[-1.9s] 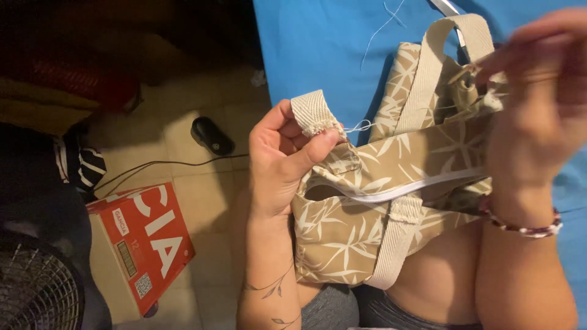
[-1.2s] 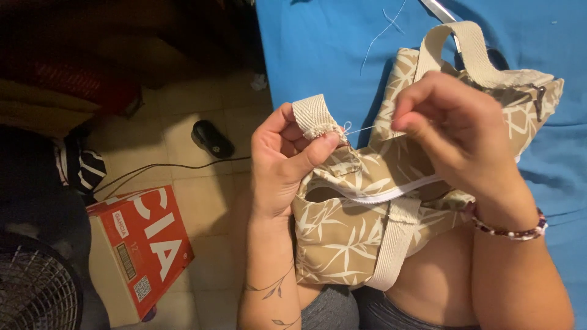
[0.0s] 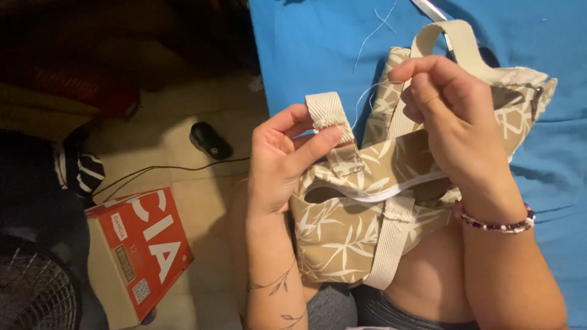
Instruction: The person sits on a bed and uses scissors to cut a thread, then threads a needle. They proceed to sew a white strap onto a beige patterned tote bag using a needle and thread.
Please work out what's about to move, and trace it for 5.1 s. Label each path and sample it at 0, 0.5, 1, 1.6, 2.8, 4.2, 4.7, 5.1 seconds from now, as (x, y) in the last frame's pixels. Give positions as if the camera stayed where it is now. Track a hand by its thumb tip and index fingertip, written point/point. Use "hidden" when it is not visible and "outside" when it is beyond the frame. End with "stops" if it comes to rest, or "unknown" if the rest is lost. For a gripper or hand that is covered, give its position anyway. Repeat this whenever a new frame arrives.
beige patterned tote bag with white straps: (399, 172) (388, 165) (387, 163) (373, 169) (367, 174) (388, 162) (401, 113) (406, 118)
sewing needle with white thread: (393, 81) (398, 93) (392, 90) (345, 125) (334, 128) (344, 189) (344, 194) (350, 187)
left hand: (340, 134)/(333, 114) (331, 142)/(328, 113) (334, 152)/(328, 116) (326, 140)/(316, 122) (330, 138)/(319, 125) (293, 172)/(304, 190) (305, 186)/(324, 217) (330, 196)/(324, 206)
right hand: (415, 73)/(393, 79) (398, 101)/(388, 53) (402, 77)/(400, 81) (378, 107)/(351, 119) (357, 119)/(347, 117) (455, 171)/(425, 162) (365, 201)/(343, 185) (371, 188)/(371, 202)

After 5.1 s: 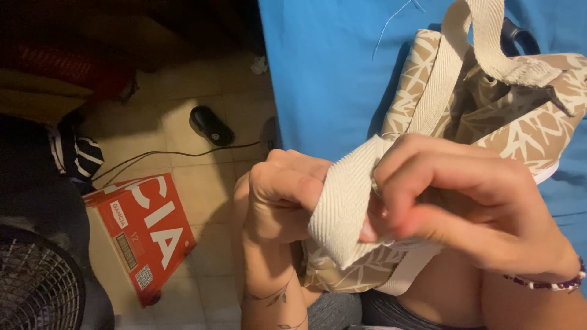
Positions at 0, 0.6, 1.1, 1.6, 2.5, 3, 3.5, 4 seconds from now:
beige patterned tote bag with white straps: (449, 126) (444, 123) (429, 147) (429, 146) (399, 193) (389, 195) (386, 190) (382, 190)
sewing needle with white thread: (374, 205) (383, 193) (386, 221) (382, 218) (377, 163) (371, 166) (375, 163) (381, 155)
left hand: (350, 215)/(342, 226) (348, 212)/(344, 224) (344, 206)/(350, 229) (336, 203)/(352, 224) (353, 186)/(329, 153) (356, 186)/(339, 144) (354, 182)/(345, 142) (350, 169)/(337, 132)
right hand: (402, 211)/(400, 226) (444, 206)/(411, 202) (419, 218)/(396, 211) (404, 217)/(389, 219) (403, 145)/(393, 151) (399, 138)/(383, 152) (390, 140)/(386, 151) (387, 150)/(399, 126)

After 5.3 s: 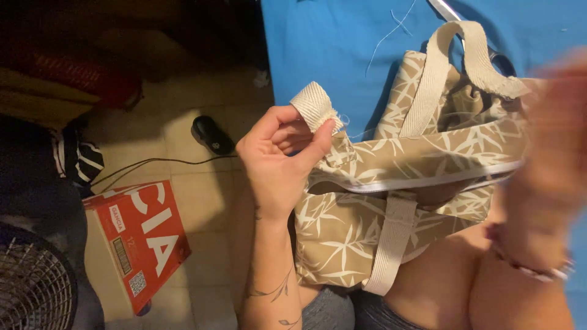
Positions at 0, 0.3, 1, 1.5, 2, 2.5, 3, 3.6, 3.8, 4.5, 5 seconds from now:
beige patterned tote bag with white straps: (408, 167) (373, 189) (405, 167) (409, 168) (402, 168) (392, 172) (383, 173) (376, 176) (372, 177) (371, 184) (374, 185)
sewing needle with white thread: hidden hidden (480, 141) (469, 110) (458, 81) (401, 113) (366, 138) (356, 137) (351, 135) (351, 135) (358, 138)
left hand: (333, 126)/(312, 123) (338, 129)/(318, 125) (337, 129)/(318, 122) (344, 129)/(327, 124) (331, 135)/(319, 117) (332, 136)/(328, 115) (339, 146)/(331, 120) (341, 147)/(335, 119) (342, 146)/(332, 120) (340, 148)/(323, 119) (342, 141)/(330, 116)
right hand: (560, 98)/(561, 62) (340, 141)/(360, 124) (503, 123)/(523, 130) (555, 154)/(544, 202) (473, 87)/(474, 72) (397, 112)/(412, 92) (419, 127)/(395, 139) (393, 115)/(382, 121) (385, 130)/(382, 152) (370, 138)/(381, 116) (373, 133)/(375, 138)

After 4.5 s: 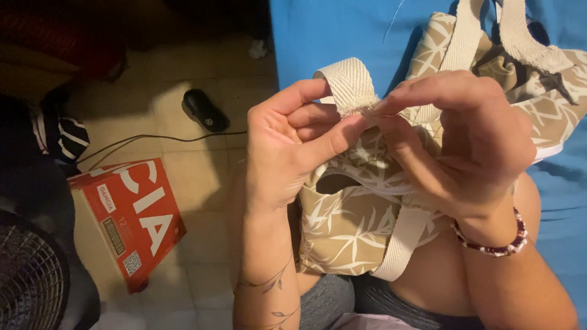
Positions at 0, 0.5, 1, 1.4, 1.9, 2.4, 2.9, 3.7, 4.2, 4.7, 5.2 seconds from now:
beige patterned tote bag with white straps: (390, 170) (394, 172) (391, 175) (418, 161) (441, 100) (445, 120) (440, 128) (438, 126) (438, 124) (414, 188) (407, 193)
sewing needle with white thread: (371, 112) (381, 116) (368, 119) hidden hidden hidden (422, 199) (380, 224) (379, 222) hidden hidden
left hand: (356, 127)/(336, 93) (360, 119)/(344, 88) (358, 122)/(348, 88) (353, 136)/(340, 90) (328, 191)/(328, 228) (330, 195)/(330, 229) (322, 195)/(343, 238) (318, 192)/(336, 230) (312, 188)/(337, 229) (379, 172)/(358, 125) (376, 173)/(354, 134)
right hand: (394, 116)/(413, 89) (400, 110)/(403, 116) (381, 122)/(381, 119) (463, 73)/(467, 72) (410, 219)/(396, 211) (412, 257)/(386, 244) (475, 183)/(492, 168) (389, 219)/(383, 223) (402, 208)/(379, 223) (394, 146)/(395, 145) (392, 146)/(398, 152)

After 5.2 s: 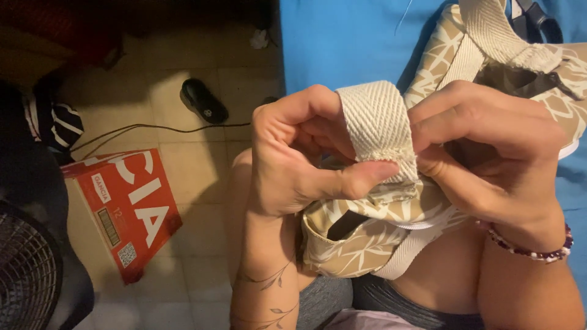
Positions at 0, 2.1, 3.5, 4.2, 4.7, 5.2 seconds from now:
beige patterned tote bag with white straps: (427, 194) (443, 153) (430, 163) (429, 168) (425, 160) (413, 165)
sewing needle with white thread: hidden hidden hidden hidden (430, 110) (394, 130)
left hand: (394, 173)/(370, 131) (357, 99)/(334, 86) (373, 119)/(349, 98) (379, 122)/(364, 95) (371, 139)/(358, 99) (371, 132)/(354, 98)

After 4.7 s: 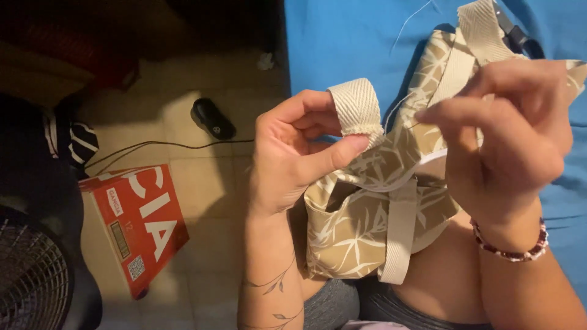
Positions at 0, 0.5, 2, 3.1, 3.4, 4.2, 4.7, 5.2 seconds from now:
beige patterned tote bag with white straps: (413, 160) (403, 165) (390, 168) (465, 124) (460, 132) (443, 139) (439, 140) (438, 142)
sewing needle with white thread: (415, 117) (386, 135) (376, 134) hidden hidden (392, 231) (383, 242) (378, 241)
left hand: (365, 143)/(353, 109) (365, 136)/(349, 108) (362, 131)/(347, 96) (324, 190)/(302, 226) (320, 200)/(305, 216) (327, 200)/(315, 218) (336, 194)/(315, 220) (333, 201)/(336, 206)
right hand: (452, 102)/(427, 114) (432, 127)/(399, 129) (389, 132)/(399, 131) (408, 235)/(390, 220) (393, 252)/(378, 237) (413, 223)/(403, 224) (403, 232)/(398, 237) (394, 226)/(392, 234)

